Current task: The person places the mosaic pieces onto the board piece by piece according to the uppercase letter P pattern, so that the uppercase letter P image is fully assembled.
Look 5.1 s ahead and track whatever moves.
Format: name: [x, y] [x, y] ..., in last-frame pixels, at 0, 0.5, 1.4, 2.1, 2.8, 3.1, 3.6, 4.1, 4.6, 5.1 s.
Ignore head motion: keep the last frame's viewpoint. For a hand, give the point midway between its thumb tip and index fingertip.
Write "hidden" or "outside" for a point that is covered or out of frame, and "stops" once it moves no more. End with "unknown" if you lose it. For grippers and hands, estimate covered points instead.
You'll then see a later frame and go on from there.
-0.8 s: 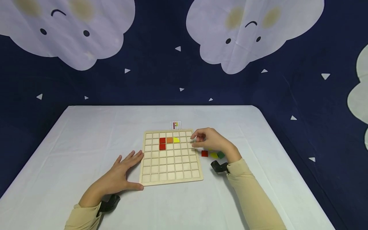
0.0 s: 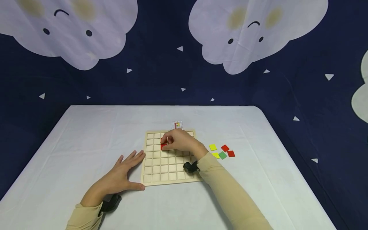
red square tile: [206, 154] [206, 154] [206, 154] [206, 154] [206, 153] [205, 152] [193, 149] [180, 151] [172, 153] [167, 155]
right hand: [162, 148] [163, 147] [196, 145] [208, 155] [210, 156] [209, 154] [197, 151] [183, 153] [175, 155] [171, 157]

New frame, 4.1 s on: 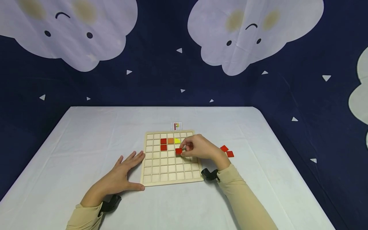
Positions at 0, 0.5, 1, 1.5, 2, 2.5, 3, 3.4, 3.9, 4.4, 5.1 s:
red square tile: [179, 151] [171, 153] [166, 156] [165, 156] stops
right hand: [182, 153] [174, 156] [170, 157] [169, 157] [168, 156] [167, 155] [167, 155] [167, 153] [176, 145] [208, 145] [223, 149]

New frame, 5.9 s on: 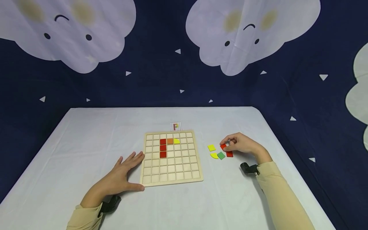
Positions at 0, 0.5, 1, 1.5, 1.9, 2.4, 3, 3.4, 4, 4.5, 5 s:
red square tile: [223, 146] [223, 145] [223, 145] [222, 144] [220, 144] [204, 144] [176, 155] [165, 160] stops
right hand: [223, 148] [224, 147] [225, 147] [225, 146] [223, 146] [207, 147] [180, 156] [169, 161] [166, 163] stops

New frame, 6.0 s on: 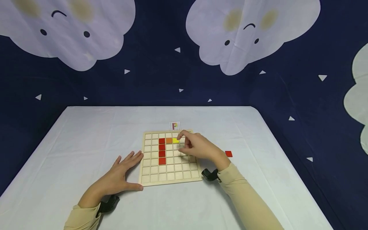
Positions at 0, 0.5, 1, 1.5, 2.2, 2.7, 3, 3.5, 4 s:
right hand: [179, 146] [199, 145] [220, 147] [230, 153] [231, 155] [231, 155] [231, 156] [231, 155] [228, 152]

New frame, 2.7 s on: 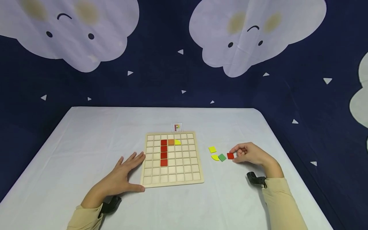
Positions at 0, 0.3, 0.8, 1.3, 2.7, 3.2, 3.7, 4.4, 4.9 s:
red square tile: [231, 156] [230, 156] [230, 155] [228, 152] [182, 157] [168, 163] [164, 168] stops
right hand: [233, 158] [233, 158] [233, 158] [230, 154] [184, 159] [170, 165] [165, 170] stops

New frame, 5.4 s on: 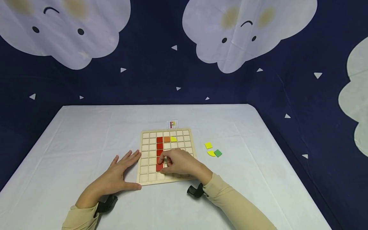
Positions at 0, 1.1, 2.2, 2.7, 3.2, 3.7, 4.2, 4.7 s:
right hand: [160, 169] [164, 167] [213, 150] [220, 154] [220, 155] [220, 154] [218, 154] [217, 150]

